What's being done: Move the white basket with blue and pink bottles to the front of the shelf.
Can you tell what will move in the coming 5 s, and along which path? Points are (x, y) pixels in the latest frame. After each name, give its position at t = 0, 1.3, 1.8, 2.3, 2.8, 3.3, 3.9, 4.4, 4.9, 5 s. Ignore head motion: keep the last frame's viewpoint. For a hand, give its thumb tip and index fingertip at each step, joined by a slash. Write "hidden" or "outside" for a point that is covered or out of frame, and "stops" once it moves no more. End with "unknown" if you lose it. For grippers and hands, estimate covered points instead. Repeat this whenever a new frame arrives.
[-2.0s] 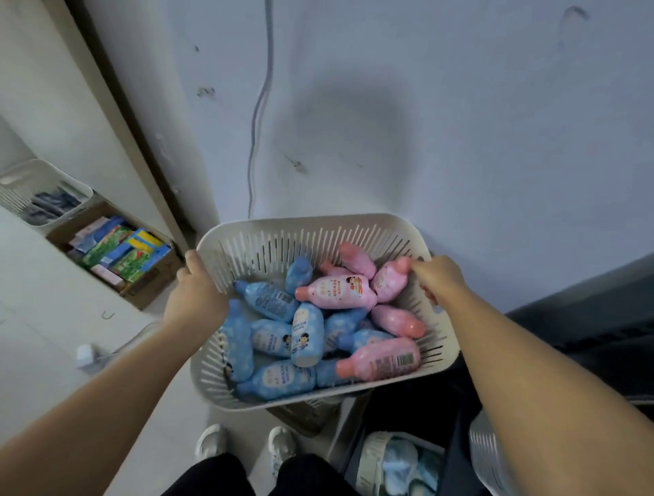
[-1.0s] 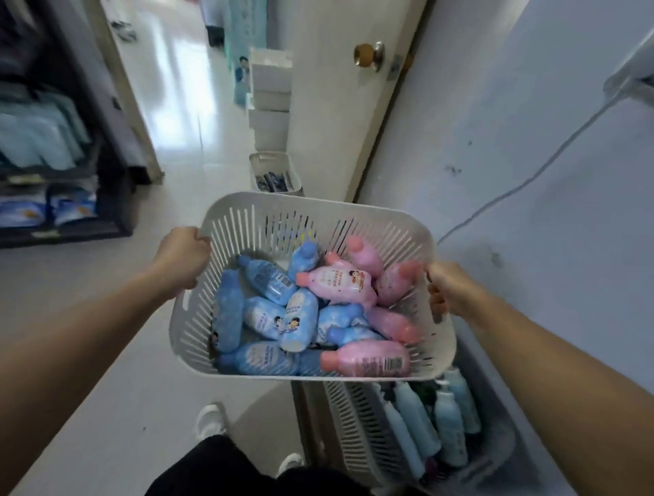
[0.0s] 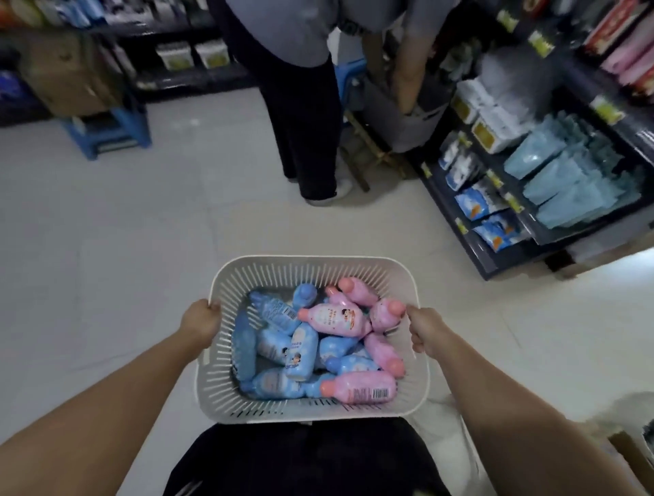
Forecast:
white slotted basket: (313, 341) (124, 171) (75, 69) (20, 11) outside (25, 7) (32, 22) (35, 21) (25, 12) (20, 6)
left hand: (214, 300)/(212, 318) (33, 191)/(21, 182) outside outside outside outside outside outside outside outside
right hand: (405, 308)/(409, 321) (174, 119)/(171, 118) (125, 32)/(125, 26) outside outside outside outside outside outside outside

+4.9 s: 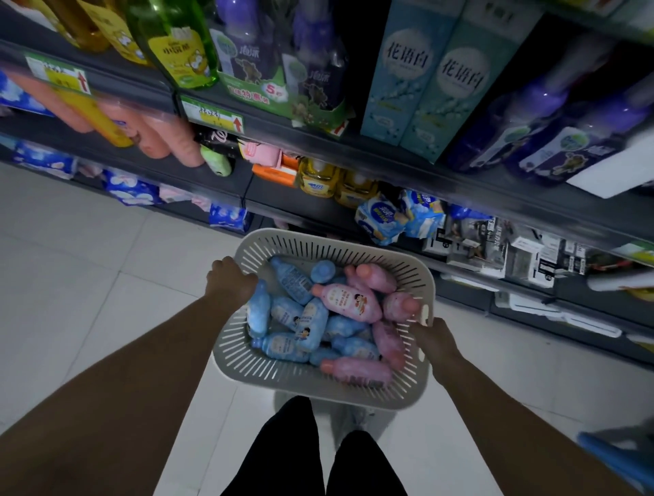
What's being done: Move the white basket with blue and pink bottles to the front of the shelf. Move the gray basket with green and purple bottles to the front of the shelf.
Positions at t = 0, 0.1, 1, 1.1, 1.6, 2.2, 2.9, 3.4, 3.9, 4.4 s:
white slotted basket: (325, 317) (324, 316) (353, 306) stops
left hand: (249, 274)/(230, 266) (247, 271)/(231, 257) outside outside unknown
right hand: (403, 317)/(407, 326) (408, 315)/(421, 317) outside unknown

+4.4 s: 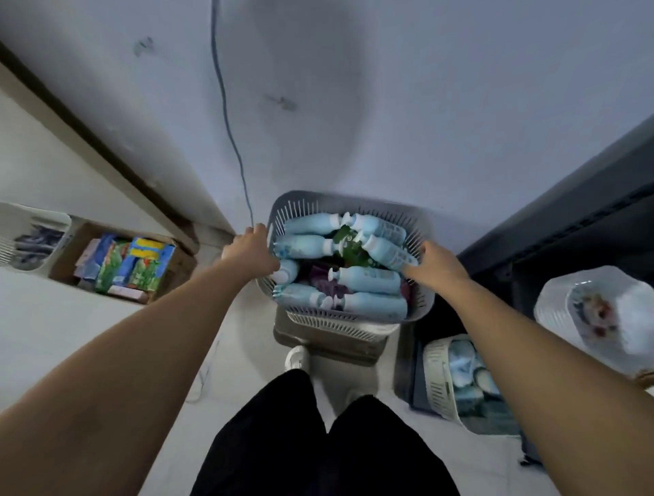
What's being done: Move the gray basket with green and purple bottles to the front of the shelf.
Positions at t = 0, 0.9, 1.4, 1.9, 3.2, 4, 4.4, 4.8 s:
gray slotted basket: (345, 261) (344, 271) (331, 305) (277, 372) outside hidden hidden hidden
light blue pump bottle: (305, 246) (306, 246) (286, 289) (218, 416) outside hidden hidden hidden
light blue pump bottle: (386, 253) (389, 251) (378, 271) (292, 328) outside hidden hidden hidden
light blue pump bottle: (285, 271) (286, 272) (271, 323) (228, 462) outside hidden hidden hidden
light blue pump bottle: (368, 279) (368, 279) (363, 309) (306, 366) outside hidden hidden hidden
left hand: (275, 263)/(262, 234) (279, 238)/(275, 240) (252, 285)/(247, 294) (177, 449)/(180, 469) outside unknown
right hand: (397, 266)/(412, 256) (413, 252)/(416, 259) (410, 263)/(413, 267) (318, 291)/(324, 298) outside unknown

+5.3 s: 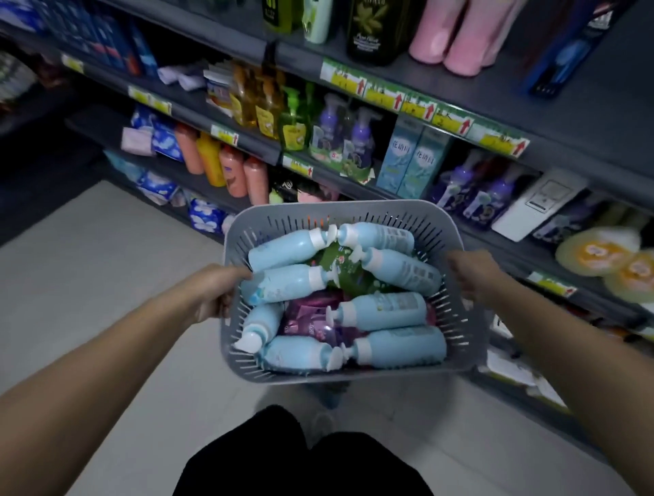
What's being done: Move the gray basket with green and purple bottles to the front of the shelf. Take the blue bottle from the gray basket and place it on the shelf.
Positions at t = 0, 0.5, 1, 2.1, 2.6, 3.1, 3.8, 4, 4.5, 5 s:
gray slotted basket: (350, 294) (354, 255) (361, 252) stops
light blue pump bottle: (285, 283) (299, 259) (307, 261) (314, 259) (314, 262) (330, 220) (537, 55) (628, 52) outside outside
light blue pump bottle: (401, 271) (386, 206) (395, 208) (377, 212) (377, 212) (401, 182) outside outside outside outside
light blue pump bottle: (261, 325) (289, 294) (303, 297) (300, 306) stops
light blue pump bottle: (381, 311) (380, 263) stops
left hand: (252, 276)/(246, 282) (272, 263)/(269, 267) (277, 267)/(276, 270) (315, 266)/(306, 237) (315, 271)/(307, 243) (355, 219)/(329, 206) (578, 64)/(565, 22) outside/(651, 30) outside outside
right hand: (445, 255)/(457, 264) (417, 210)/(424, 212) (409, 206)/(418, 210) (373, 234)/(369, 212) (367, 235)/(367, 210) (375, 203)/(377, 182) outside outside outside outside

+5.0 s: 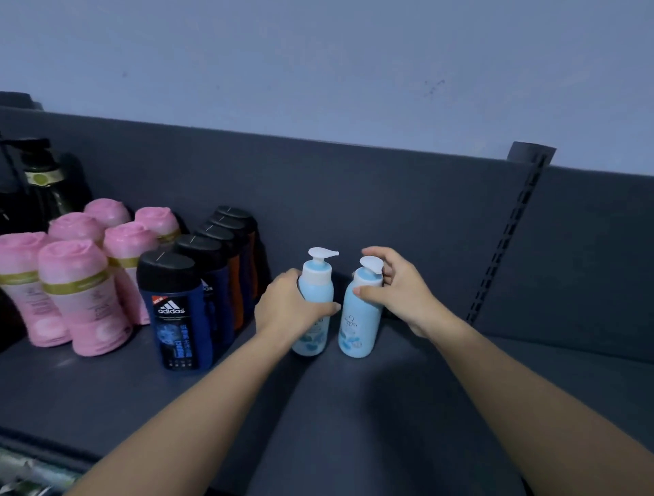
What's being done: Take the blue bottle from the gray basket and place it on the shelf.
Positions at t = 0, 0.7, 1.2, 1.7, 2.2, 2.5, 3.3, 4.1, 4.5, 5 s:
light blue pump bottle: (314, 306) (315, 292) (313, 283) (312, 282) (311, 271) stops
light blue pump bottle: (361, 311) (352, 298) (347, 289) (347, 287) (349, 271) stops
left hand: (342, 304)/(311, 288) (333, 308)/(309, 273) (334, 300)/(310, 266) (325, 299)/(314, 262) (316, 295)/(294, 242) (274, 302)/(251, 231) outside outside outside outside
right hand: (354, 290)/(359, 252) (339, 307)/(355, 272) (340, 299)/(354, 264) (341, 299)/(356, 268) (347, 280)/(377, 240) (271, 295)/(281, 238) outside outside outside outside

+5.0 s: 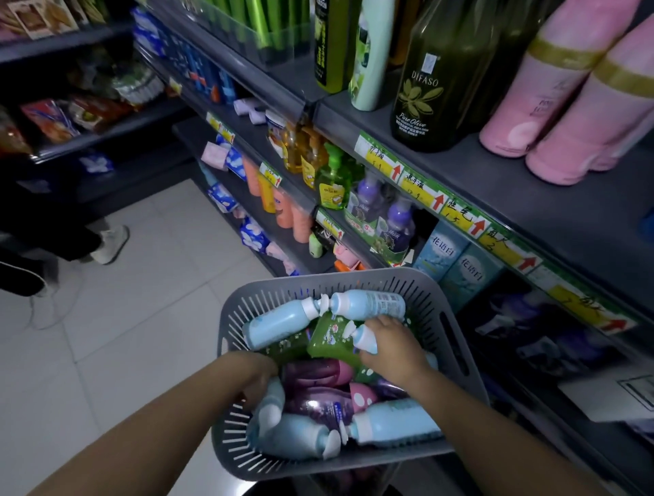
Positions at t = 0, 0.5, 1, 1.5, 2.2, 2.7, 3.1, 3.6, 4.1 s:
light blue pump bottle: (269, 402) (291, 379) (378, 332) (565, 376) hidden outside outside outside outside
light blue pump bottle: (380, 346) (378, 337) (424, 319) (606, 347) hidden outside outside outside outside
left hand: (255, 405)/(259, 390) (295, 402)/(289, 371) (386, 335)/(372, 311) (567, 344)/(487, 243) unknown
right hand: (356, 347)/(363, 321) (361, 347)/(367, 323) (390, 303)/(397, 278) (530, 269)/(568, 244) unknown

